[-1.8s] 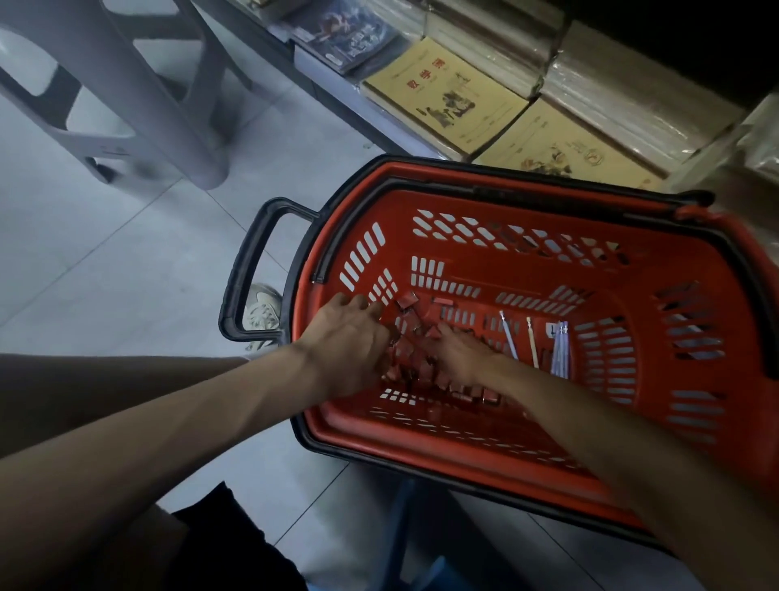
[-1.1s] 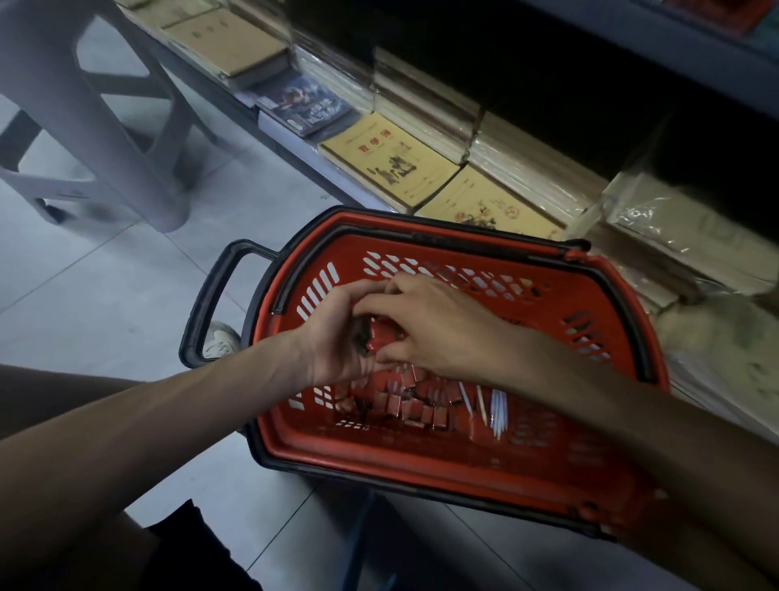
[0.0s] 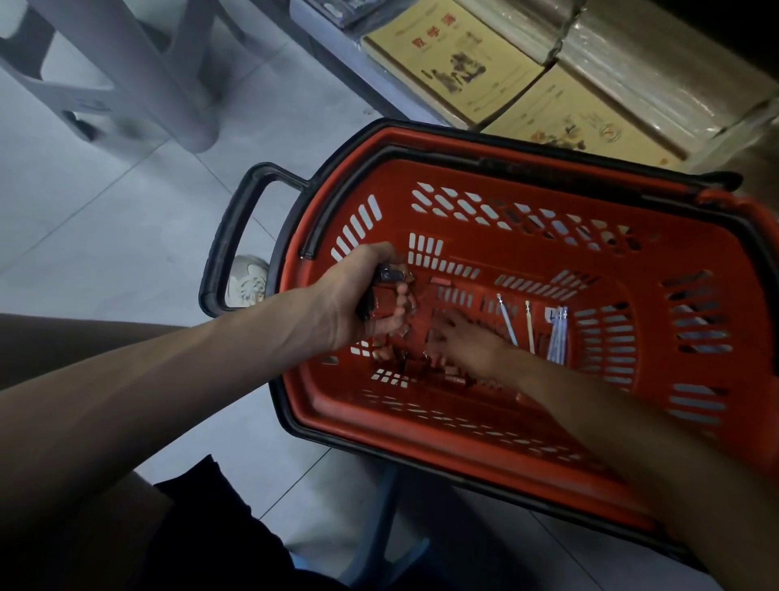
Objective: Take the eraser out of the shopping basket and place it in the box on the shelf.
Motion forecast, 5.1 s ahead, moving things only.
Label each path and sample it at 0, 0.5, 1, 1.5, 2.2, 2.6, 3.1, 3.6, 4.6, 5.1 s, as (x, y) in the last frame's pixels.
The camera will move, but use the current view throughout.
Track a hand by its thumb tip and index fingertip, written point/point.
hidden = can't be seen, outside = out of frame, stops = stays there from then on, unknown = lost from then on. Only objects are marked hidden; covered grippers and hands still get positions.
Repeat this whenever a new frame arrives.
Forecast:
bunch of red erasers: (383, 296) (397, 311) (440, 285) (439, 267) (483, 261) (561, 237) hidden hidden hidden hidden
left hand: (407, 265)/(410, 278) (408, 253)/(429, 295) (445, 226)/(475, 258) (454, 231)/(468, 237) (498, 220)/(529, 230) (614, 161)/(619, 190) unknown
right hand: (465, 349)/(426, 340) (457, 302)/(446, 293) (474, 286)/(417, 224) (512, 306)/(494, 299) (498, 363)/(491, 324) (612, 300)/(630, 243) unknown

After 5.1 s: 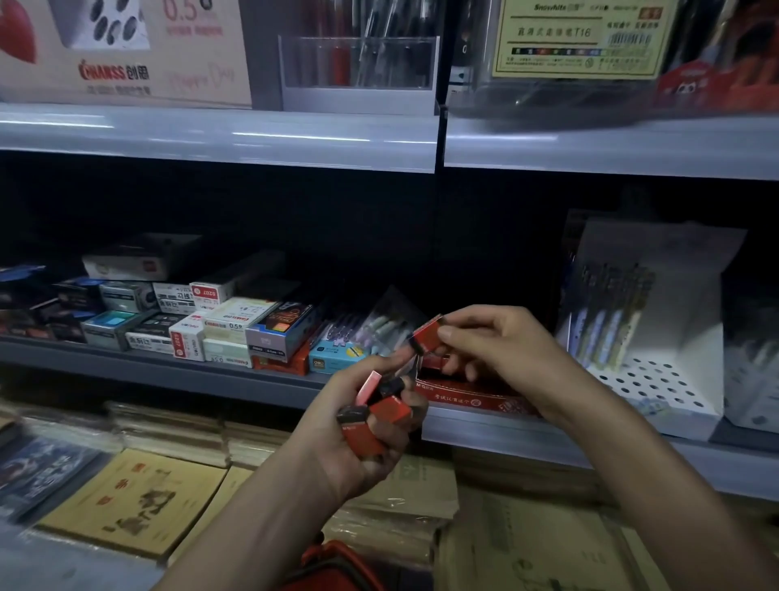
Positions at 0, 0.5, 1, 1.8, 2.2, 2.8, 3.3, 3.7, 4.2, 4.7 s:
bunch of red erasers: (374, 414) (403, 447) (389, 427) (393, 428) (417, 438) (416, 419) (433, 421) (431, 429) (429, 451) (427, 460)
small red eraser: (427, 335) (458, 359) hidden hidden hidden hidden hidden hidden hidden hidden
small red eraser: hidden hidden hidden (452, 322) (477, 361) hidden hidden hidden hidden hidden
small red eraser: hidden hidden hidden hidden hidden (432, 409) (458, 405) (496, 347) (494, 352) hidden
left hand: (410, 357)/(419, 375) (423, 388)/(437, 364) (434, 375)/(440, 389) (421, 374)/(439, 374) (439, 389)/(456, 372) (413, 347)/(466, 377) (436, 334)/(483, 380) (456, 377)/(480, 383) (443, 396)/(470, 376) (439, 398)/(469, 371)
right hand: (444, 334)/(435, 328) (452, 353)/(458, 343) (465, 342)/(442, 330) (468, 322)/(464, 309) (474, 353)/(475, 345) (457, 355)/(436, 356) (465, 392)/(454, 381) (510, 332)/(502, 332) (502, 329)/(498, 332) (498, 365)/(484, 357)

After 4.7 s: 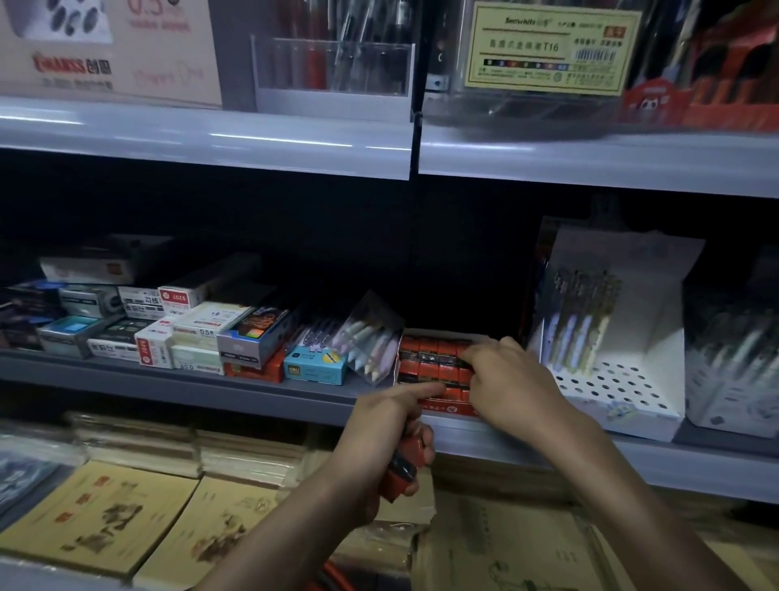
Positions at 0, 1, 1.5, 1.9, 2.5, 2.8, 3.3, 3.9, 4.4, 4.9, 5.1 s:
bunch of red erasers: (403, 467) (407, 438) (415, 475) (409, 477) (399, 481) (394, 483) hidden hidden (386, 428) (379, 454) (377, 451)
small red eraser: hidden hidden (472, 397) (483, 365) hidden hidden hidden hidden hidden hidden hidden
small red eraser: hidden hidden hidden hidden hidden hidden hidden hidden (401, 409) (409, 418) (419, 372)
left hand: (415, 404)/(445, 377) (393, 339)/(460, 383) (428, 360)/(463, 421) (442, 393)/(447, 399) (426, 403)/(436, 408) (417, 387)/(429, 389) (427, 409)/(443, 383) (424, 412)/(439, 385) (356, 341)/(431, 380) (383, 369)/(435, 423) (382, 379)/(432, 412)
right hand: (474, 370)/(461, 362) (481, 393)/(468, 382) (483, 379)/(478, 387) (501, 355)/(489, 358) (466, 360)/(479, 383) (475, 357)/(478, 375) (473, 360)/(478, 368) (467, 359)/(478, 368) (425, 366)/(405, 363) (410, 425)/(413, 408) (428, 371)/(430, 368)

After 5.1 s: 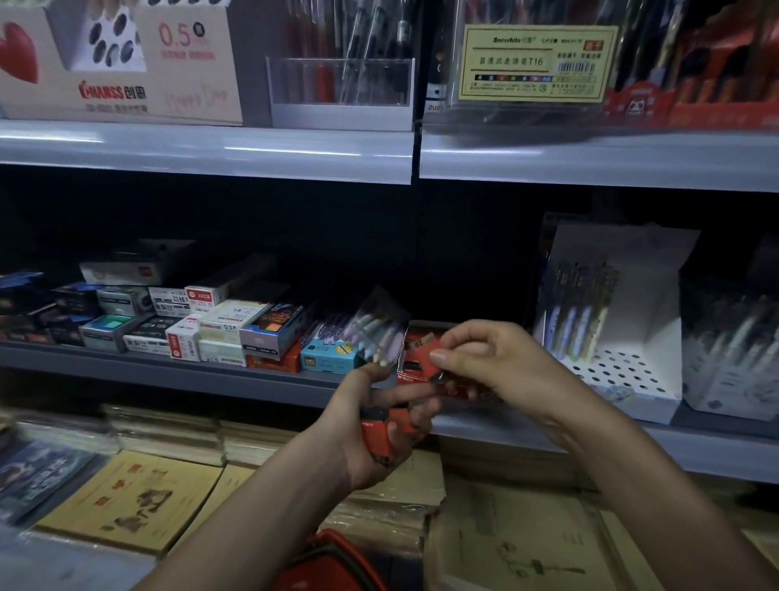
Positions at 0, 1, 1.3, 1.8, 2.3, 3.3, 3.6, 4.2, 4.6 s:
bunch of red erasers: (387, 433) (378, 450) (367, 423) (390, 409) hidden hidden hidden hidden hidden
small red eraser: hidden hidden hidden (395, 407) (437, 361) hidden hidden hidden hidden
small red eraser: hidden hidden hidden hidden hidden (391, 372) (415, 374) (462, 342) (461, 352)
left hand: (391, 367)/(438, 396) (386, 370)/(404, 363) (352, 339)/(402, 362) (383, 351)/(417, 366) (405, 377)/(421, 360) (357, 313)/(410, 331) (395, 311)/(442, 333) (413, 376)/(439, 343) (406, 394)/(427, 359)
right hand: (432, 358)/(435, 355) (433, 354)/(409, 344) (424, 346)/(397, 340) (403, 392)/(399, 375) (442, 346)/(444, 342) (427, 324)/(417, 326) (422, 368)/(415, 354) (477, 336)/(464, 320) (463, 341)/(460, 330)

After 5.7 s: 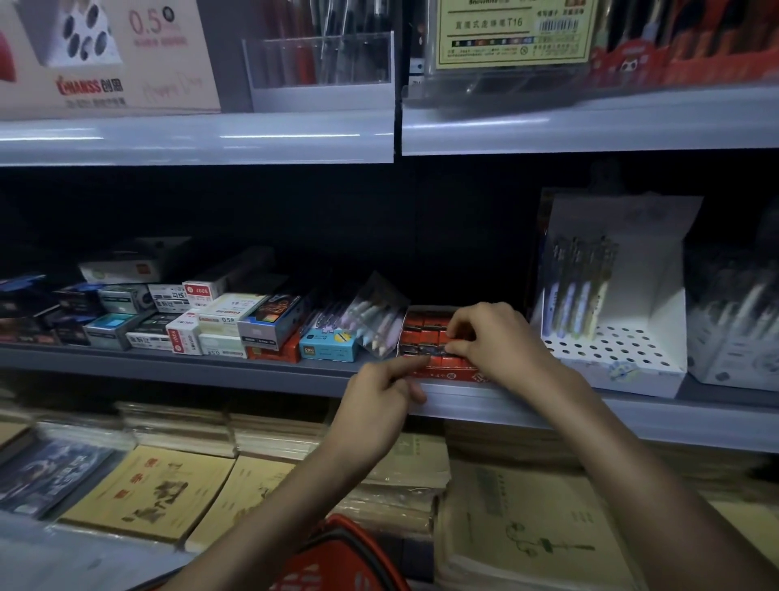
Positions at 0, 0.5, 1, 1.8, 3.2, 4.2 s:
small red eraser: hidden (400, 347) (484, 317) hidden hidden hidden
left hand: (400, 380)/(429, 356) (405, 336)/(410, 288) (431, 371)/(441, 348) (433, 399)/(441, 348) outside outside
right hand: (444, 345)/(447, 333) (427, 344)/(403, 318) (490, 324)/(488, 313) (474, 335)/(458, 319) outside outside

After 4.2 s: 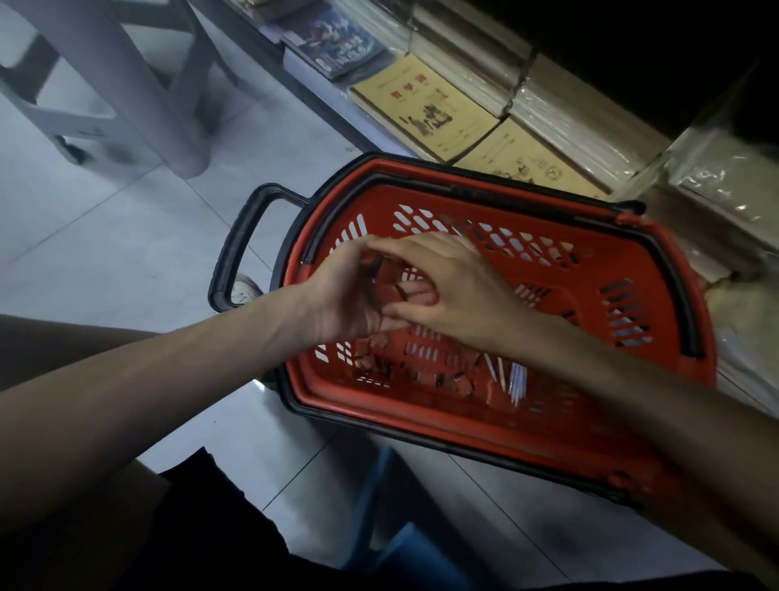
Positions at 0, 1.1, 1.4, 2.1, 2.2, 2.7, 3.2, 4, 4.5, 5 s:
bunch of red erasers: (387, 288) (365, 297) (370, 303) (346, 300) (351, 304) (356, 283) (354, 285) (353, 285) (358, 286) (443, 292)
small red eraser: hidden hidden hidden hidden hidden hidden hidden hidden (408, 355) (506, 241)
left hand: (391, 247)/(416, 266) (376, 258)/(405, 276) (377, 259)/(403, 275) (364, 267)/(387, 267) (371, 277)/(397, 282) (362, 262)/(386, 259) (361, 263)/(384, 260) (358, 264)/(382, 261) (364, 263)/(384, 263) (462, 252)/(483, 267)
right hand: (386, 303)/(373, 242) (473, 383)/(449, 357) (440, 348)/(445, 302) (425, 374)/(427, 357) (424, 383)/(420, 372) (422, 384)/(423, 371) (400, 373)/(395, 364) (392, 374)/(356, 356) (410, 369)/(399, 363) (494, 257)/(482, 242)

